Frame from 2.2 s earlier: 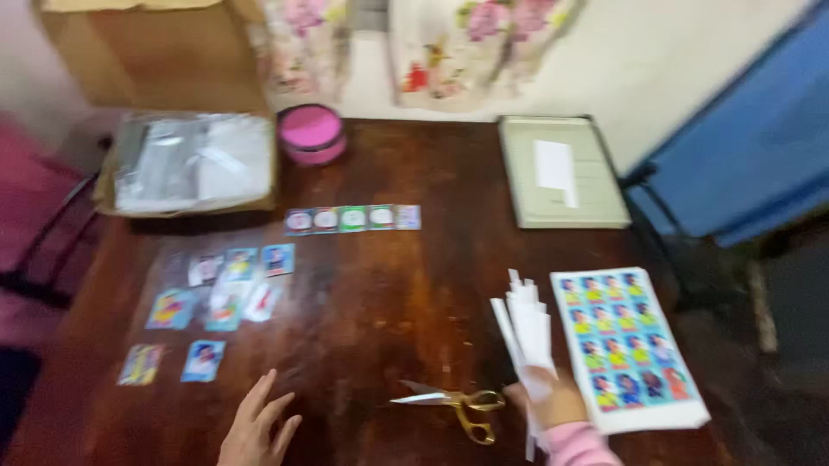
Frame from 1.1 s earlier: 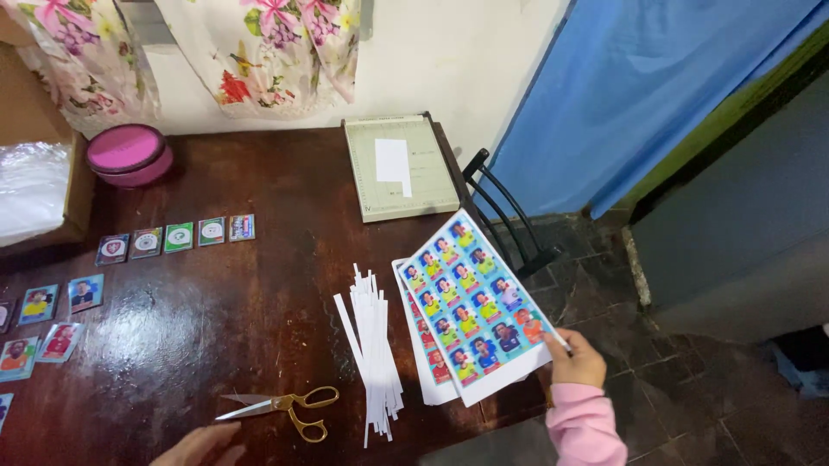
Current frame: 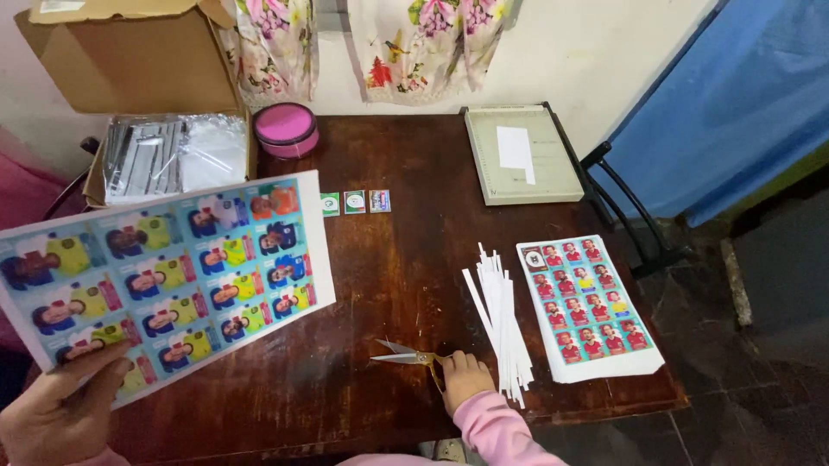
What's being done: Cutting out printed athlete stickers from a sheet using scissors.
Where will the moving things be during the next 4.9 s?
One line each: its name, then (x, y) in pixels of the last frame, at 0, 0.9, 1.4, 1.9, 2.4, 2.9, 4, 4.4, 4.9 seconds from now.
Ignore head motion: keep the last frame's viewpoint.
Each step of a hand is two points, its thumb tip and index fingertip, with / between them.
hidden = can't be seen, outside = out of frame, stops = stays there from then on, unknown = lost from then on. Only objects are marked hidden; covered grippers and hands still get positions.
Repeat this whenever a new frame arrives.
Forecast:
sticker sheet of yellow-shirted players: (166, 285) (287, 248) (327, 237) (358, 239) (369, 246) (323, 257) (323, 252) (327, 250) (349, 269)
gold-handled scissors: (425, 359) (530, 361) (567, 340) (543, 364) (531, 350) (501, 347) (506, 351) (507, 352) (512, 368)
left hand: (126, 369)/(122, 356) (236, 321)/(231, 307) (274, 316)/(269, 298) (300, 328)/(294, 307) (297, 337)/(293, 314) (259, 357)/(251, 332) (259, 349)/(250, 328) (264, 343)/(256, 322) (271, 352)/(270, 330)
right hand: (452, 385)/(447, 364) (523, 397)/(511, 396) (533, 379)/(577, 343) (555, 418)/(534, 398) (542, 416)/(515, 401) (527, 412)/(494, 398) (505, 427)/(507, 412) (497, 418)/(511, 415) (521, 428)/(507, 417)

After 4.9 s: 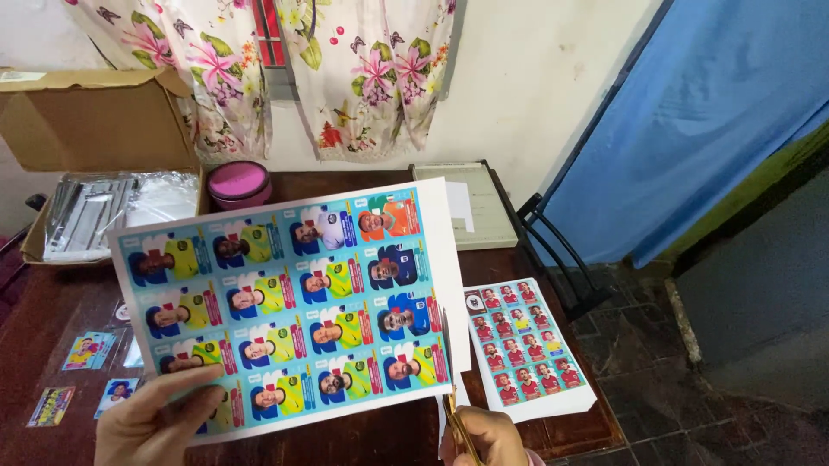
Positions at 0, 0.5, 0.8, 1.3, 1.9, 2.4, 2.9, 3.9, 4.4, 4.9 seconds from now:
sticker sheet of yellow-shirted players: (293, 311) (300, 332) (311, 333) (307, 335) (305, 338) (302, 339) (310, 355) (316, 361) (321, 360) (337, 370)
gold-handled scissors: (451, 399) (446, 397) (452, 399) (456, 393) (456, 394) (454, 393) (452, 385) (456, 372) (456, 375) (466, 363)
left hand: (211, 401)/(212, 378) (206, 414)/(211, 391) (223, 416)/(229, 394) (225, 421)/(229, 399) (220, 424)/(222, 402) (218, 426)/(221, 403) (219, 434)/(222, 411) (227, 436)/(230, 414) (232, 433)/(235, 413) (248, 430)/(252, 411)
right hand: (460, 459)/(452, 452) (471, 451)/(449, 452) (457, 437)/(434, 420) (454, 441)/(438, 417) (447, 447)/(458, 445) (441, 444)/(457, 447) (454, 442)/(428, 409) (436, 428)/(437, 407) (443, 429)/(438, 408) (451, 410)/(441, 378)

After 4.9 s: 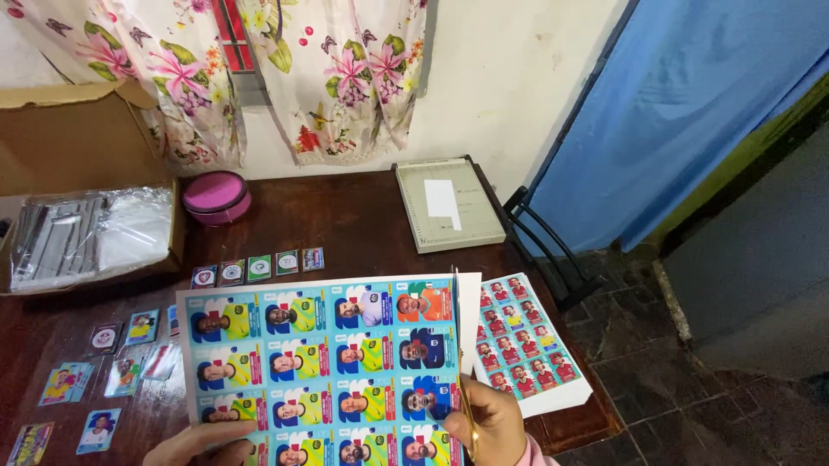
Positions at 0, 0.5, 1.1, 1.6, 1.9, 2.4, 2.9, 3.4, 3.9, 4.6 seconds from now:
sticker sheet of yellow-shirted players: (330, 381) (352, 373) (340, 362) (337, 296) (351, 277) (293, 233) (294, 253) stops
gold-handled scissors: (460, 369) (455, 363) (478, 274) (458, 235) (486, 239) (501, 359) (454, 389) stops
left hand: (241, 450)/(244, 430) (281, 431)/(288, 415) (264, 403)/(274, 387) (240, 336)/(227, 298) (321, 366)/(312, 329) (275, 347)/(261, 307) (271, 362)/(255, 319) (266, 374)/(251, 328) (268, 375)/(253, 329) (262, 377)/(245, 333)
right hand: (446, 419)/(435, 386) (442, 399)/(443, 393) (460, 320)/(468, 310) (439, 295)/(445, 287) (452, 294)/(455, 288) (478, 395)/(485, 389) (455, 463)/(451, 444) outside/(450, 447) outside/(454, 446) outside/(458, 456)

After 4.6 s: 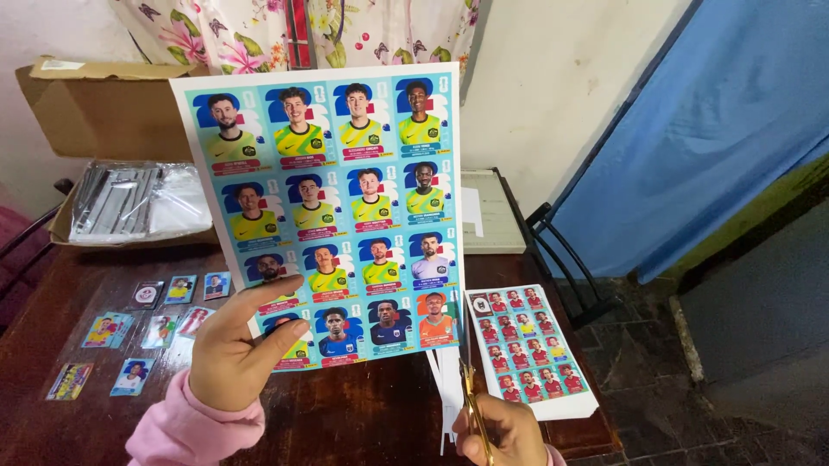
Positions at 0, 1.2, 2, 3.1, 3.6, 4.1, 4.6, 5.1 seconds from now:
sticker sheet of yellow-shirted players: (337, 223) (340, 245) (351, 272) (344, 273) (347, 282) (353, 315) stops
left hand: (301, 327)/(292, 284) (298, 341)/(294, 296) (303, 369)/(303, 325) (296, 371)/(295, 328) (296, 377)/(297, 334) (294, 401)/(299, 362) stops
right hand: (468, 440)/(464, 434) (472, 444)/(462, 439) (464, 433)/(451, 414) (446, 432)/(459, 431) (455, 435)/(448, 409) (465, 417)/(438, 378) (451, 419)/(433, 388) (440, 421)/(438, 399)

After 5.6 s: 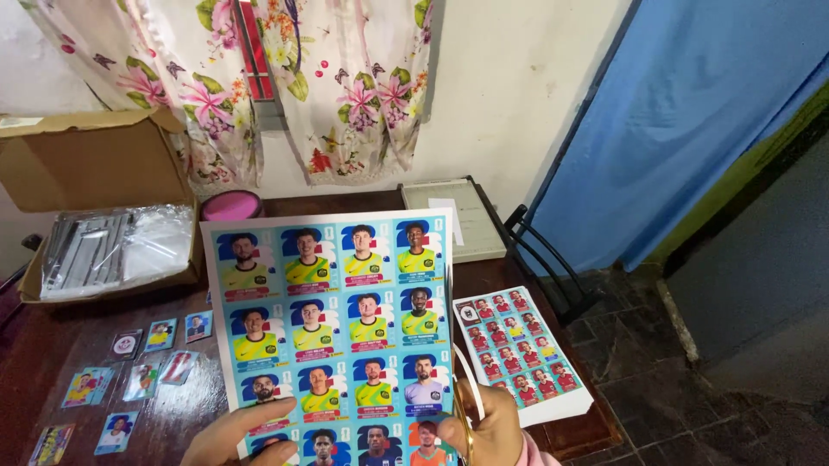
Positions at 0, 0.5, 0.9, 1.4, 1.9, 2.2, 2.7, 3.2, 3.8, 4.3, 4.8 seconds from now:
sticker sheet of yellow-shirted players: (337, 349) (337, 355) (334, 354) (344, 365) (355, 369) (357, 368) (373, 388) (350, 383) (355, 337) (334, 270) (270, 268)
gold-handled scissors: (455, 375) (452, 371) (453, 373) (460, 366) (466, 358) (463, 357) (447, 370) (449, 409) (430, 241) (488, 197) (469, 378)
left hand: (288, 445)/(286, 409) (288, 447)/(285, 414) (289, 445)/(284, 412) (289, 455)/(287, 418) (292, 454)/(294, 420) (301, 453)/(302, 417) (330, 455)/(336, 418) (313, 448)/(317, 411) (260, 381)/(281, 360) (268, 372)/(264, 342) (222, 365)/(207, 331)
right hand: (443, 426)/(431, 401) (433, 419)/(431, 396) (429, 421)/(444, 412) (436, 412)/(431, 398) (442, 402)/(435, 388) (442, 394)/(440, 388) (435, 387)/(441, 397) (452, 425)/(451, 447) (439, 278)/(454, 265) (460, 267)/(454, 245) (478, 437)/(464, 423)

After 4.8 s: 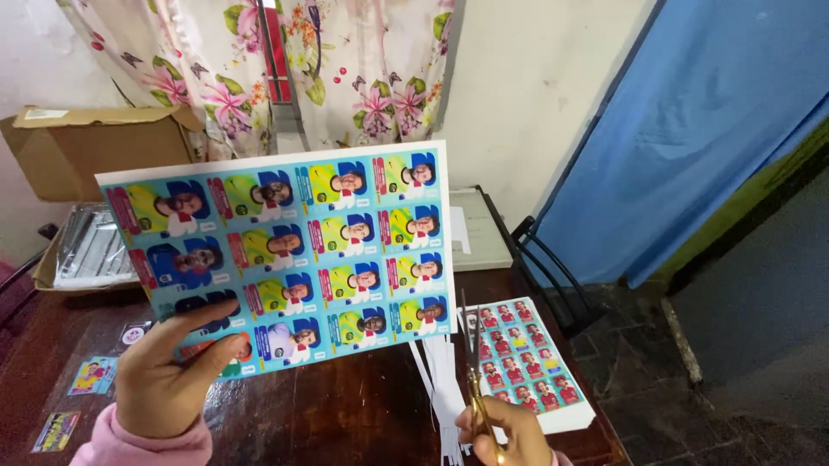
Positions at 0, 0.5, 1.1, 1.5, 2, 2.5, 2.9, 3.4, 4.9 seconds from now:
sticker sheet of yellow-shirted players: (290, 256) (303, 263) (302, 266) (302, 268) (299, 268) (293, 269) (293, 269) (315, 305) (318, 325)
gold-handled scissors: (473, 375) (464, 374) (465, 376) (465, 376) (465, 379) (467, 383) (467, 384) (470, 392) (472, 398)
left hand: (241, 345)/(229, 312) (247, 349)/(237, 316) (245, 354)/(235, 320) (246, 356)/(236, 321) (243, 359)/(233, 324) (241, 359)/(232, 326) (239, 360)/(229, 327) (244, 384)/(241, 349) (246, 408)/(245, 372)
right hand: (481, 431)/(467, 420) (474, 435)/(458, 424) (474, 437)/(457, 423) (473, 439)/(460, 426) (465, 448)/(460, 435) (458, 449)/(466, 443) (454, 450)/(468, 448) (479, 450)/(462, 442) (452, 441)/(462, 438)

